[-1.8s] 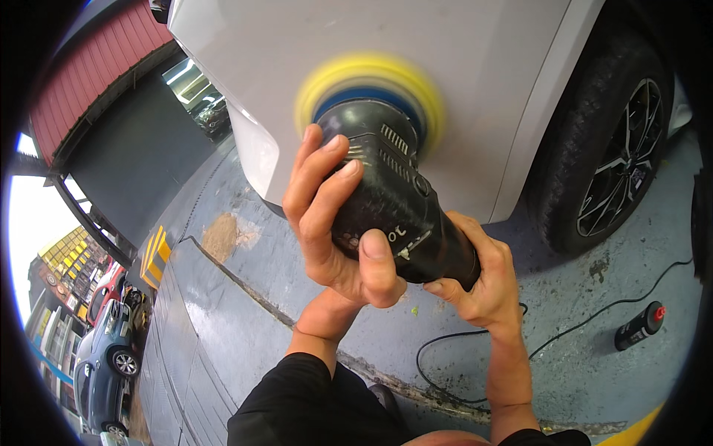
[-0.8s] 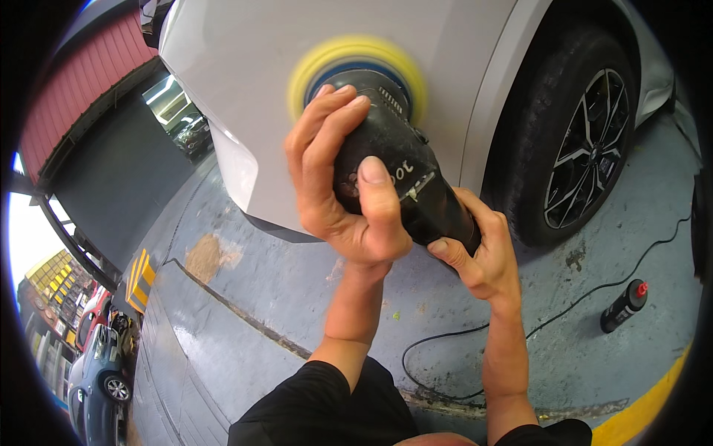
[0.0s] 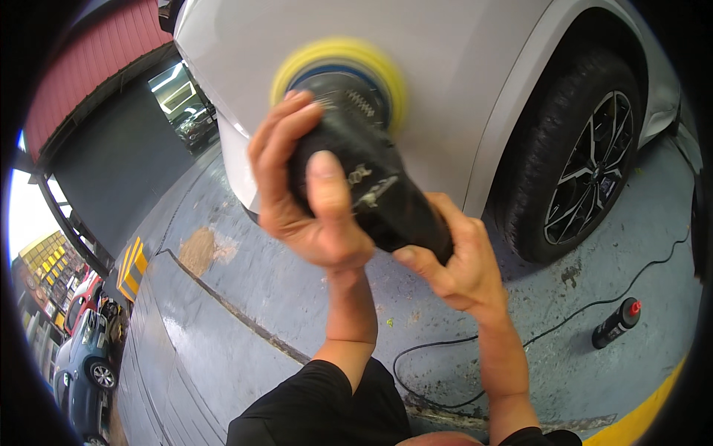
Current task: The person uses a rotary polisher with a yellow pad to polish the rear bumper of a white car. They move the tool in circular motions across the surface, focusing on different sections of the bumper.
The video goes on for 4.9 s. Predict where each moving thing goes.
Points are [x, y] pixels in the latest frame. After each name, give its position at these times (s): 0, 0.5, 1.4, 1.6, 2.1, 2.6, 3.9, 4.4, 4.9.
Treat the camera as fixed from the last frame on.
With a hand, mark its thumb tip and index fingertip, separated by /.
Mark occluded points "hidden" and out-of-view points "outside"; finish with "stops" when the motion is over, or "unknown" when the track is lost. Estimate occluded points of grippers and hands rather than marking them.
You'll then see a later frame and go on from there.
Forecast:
black rotary polisher with yellow pad: [354, 151] [384, 115] [520, 31] [493, 32] [381, 86] [432, 37] outside [193, 12] outside
left hand: [326, 159]/[310, 106] [356, 109]/[338, 57] outside outside [334, 44]/[327, 6] [499, 29]/outside unknown
right hand: [387, 256]/[413, 202] [428, 246]/[451, 148] [558, 135]/[548, 89] [530, 154]/[534, 91] [418, 213]/[434, 114] [473, 204]/[495, 122] [213, 93]/[325, 59] [151, 108]/[283, 51] [164, 64]/[285, 33]

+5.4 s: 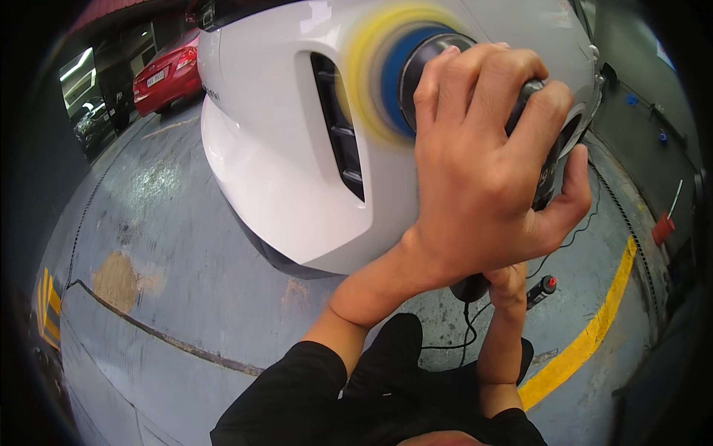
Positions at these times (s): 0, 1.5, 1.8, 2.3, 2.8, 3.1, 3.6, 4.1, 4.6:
black rotary polisher with yellow pad: [462, 111] [414, 226] [417, 243] [438, 227] [435, 182] [464, 168] [526, 152] [543, 148] [493, 167]
left hand: [561, 160]/[558, 106] [455, 286]/[472, 267] [452, 291]/[469, 278] [477, 276]/[495, 261] [489, 242]/[486, 182] [512, 204]/[494, 141] [562, 170]/[575, 149] [580, 178]/[589, 165] [537, 202]/[544, 169]
right hand: [480, 262]/[474, 220] [415, 301]/[418, 270] [417, 296]/[422, 268] [438, 291]/[443, 261] [418, 309]/[432, 231] [445, 293]/[452, 210] [510, 245]/[506, 197] [531, 231]/[516, 210] [468, 276]/[474, 215]

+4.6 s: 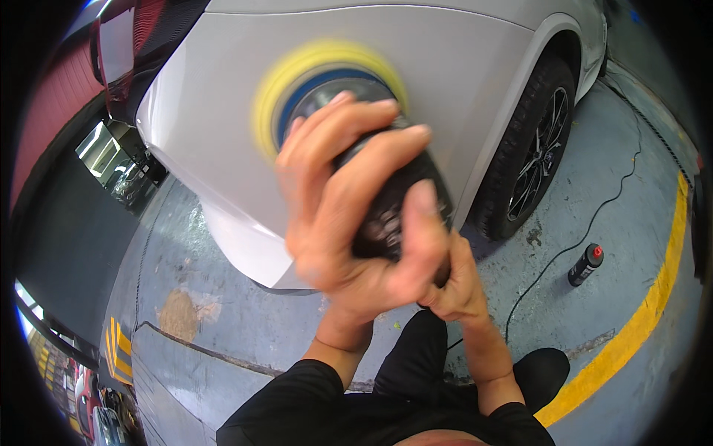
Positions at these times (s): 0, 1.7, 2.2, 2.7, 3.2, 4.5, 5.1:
black rotary polisher with yellow pad: [365, 156] [530, 102] [510, 143] [497, 186] [476, 220] [412, 275] [356, 305]
left hand: [418, 193]/[406, 133] [583, 123]/[589, 107] [562, 176]/[568, 154] [541, 220]/[541, 199] [513, 255]/[513, 242] [441, 315]/[428, 302] [365, 347]/[346, 331]
right hand: [393, 297]/[409, 212] [554, 184]/[531, 162] [514, 208]/[517, 176] [500, 238]/[509, 205] [484, 265]/[484, 237] [442, 323]/[427, 294] [398, 343]/[386, 310]

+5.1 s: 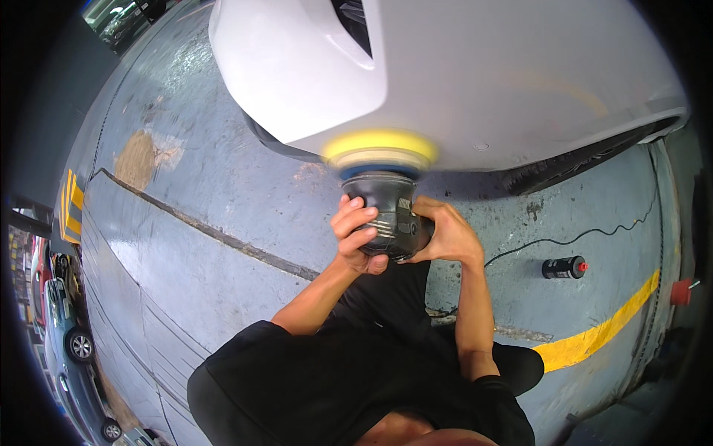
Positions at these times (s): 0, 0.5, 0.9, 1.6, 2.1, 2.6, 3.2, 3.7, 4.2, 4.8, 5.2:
black rotary polisher with yellow pad: [383, 198] [383, 194] [402, 165] [497, 91] [602, 72] hidden [674, 127] [665, 134] [655, 143] [602, 164] [549, 183]
left hand: [386, 259]/[371, 231] [375, 268]/[367, 230] [404, 271]/[394, 222] [550, 237]/[589, 168] [613, 225]/[672, 190] unknown
right hand: [407, 259]/[406, 215] [420, 260]/[423, 209] [435, 261]/[455, 202] [447, 265]/[489, 168] [529, 247]/[540, 154] [562, 242]/[579, 109] [640, 213]/[626, 151] [629, 212]/[616, 155] [635, 201]/[629, 164] [574, 235]/[568, 189] [514, 244]/[498, 192]

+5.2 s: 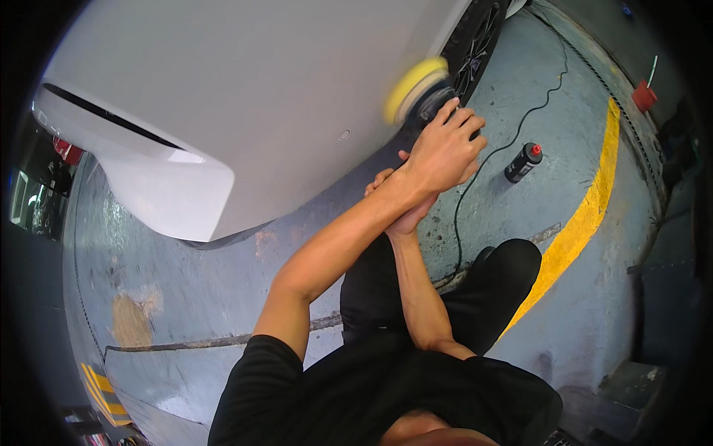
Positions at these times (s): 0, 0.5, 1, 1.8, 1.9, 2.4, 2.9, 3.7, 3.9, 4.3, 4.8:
black rotary polisher with yellow pad: [435, 111] [409, 146] [386, 166] [429, 111] [441, 93] outside [492, 10] outside outside hidden [164, 21]
left hand: [470, 157]/[479, 143] [436, 183]/[445, 172] [410, 203]/[419, 191] [464, 157]/[476, 142] [481, 139]/[492, 123] [560, 27]/[562, 12] [551, 49]/[554, 30] outside unknown
right hand: [446, 183]/[401, 153] [421, 207]/[381, 178] [395, 222]/[357, 197] [441, 190]/[391, 153] [455, 173]/[407, 136] [549, 56]/[501, 20] [528, 83]/[486, 42] [523, 67]/[471, 18] [514, 68]/[460, 9] [447, 64]/outside [331, 253]/[309, 107]

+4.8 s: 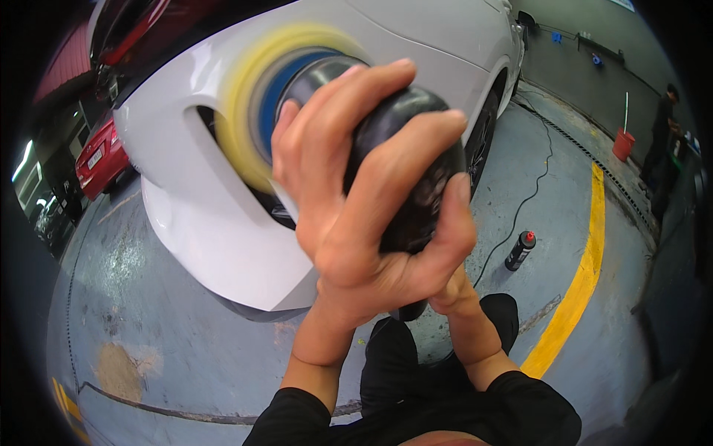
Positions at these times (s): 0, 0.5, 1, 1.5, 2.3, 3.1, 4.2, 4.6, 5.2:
black rotary polisher with yellow pad: [351, 139] [466, 114] [474, 143] [381, 180] [444, 191] [351, 292] [365, 294] [393, 268] [347, 317]
left hand: [441, 177]/[446, 111] [523, 145]/[527, 120] [517, 175]/[523, 154] [455, 241]/[461, 207] [484, 233]/[495, 217] [400, 335]/[360, 316] [409, 328]/[380, 308] [439, 295]/[425, 274] [379, 347]/[342, 330]
right hand: [425, 288]/[390, 212] [497, 200]/[468, 173] [490, 218]/[466, 193] [418, 278]/[394, 244] [441, 268]/[433, 246] [392, 339]/[380, 288] [385, 338]/[384, 294] [398, 316]/[395, 287] [377, 343]/[372, 306]

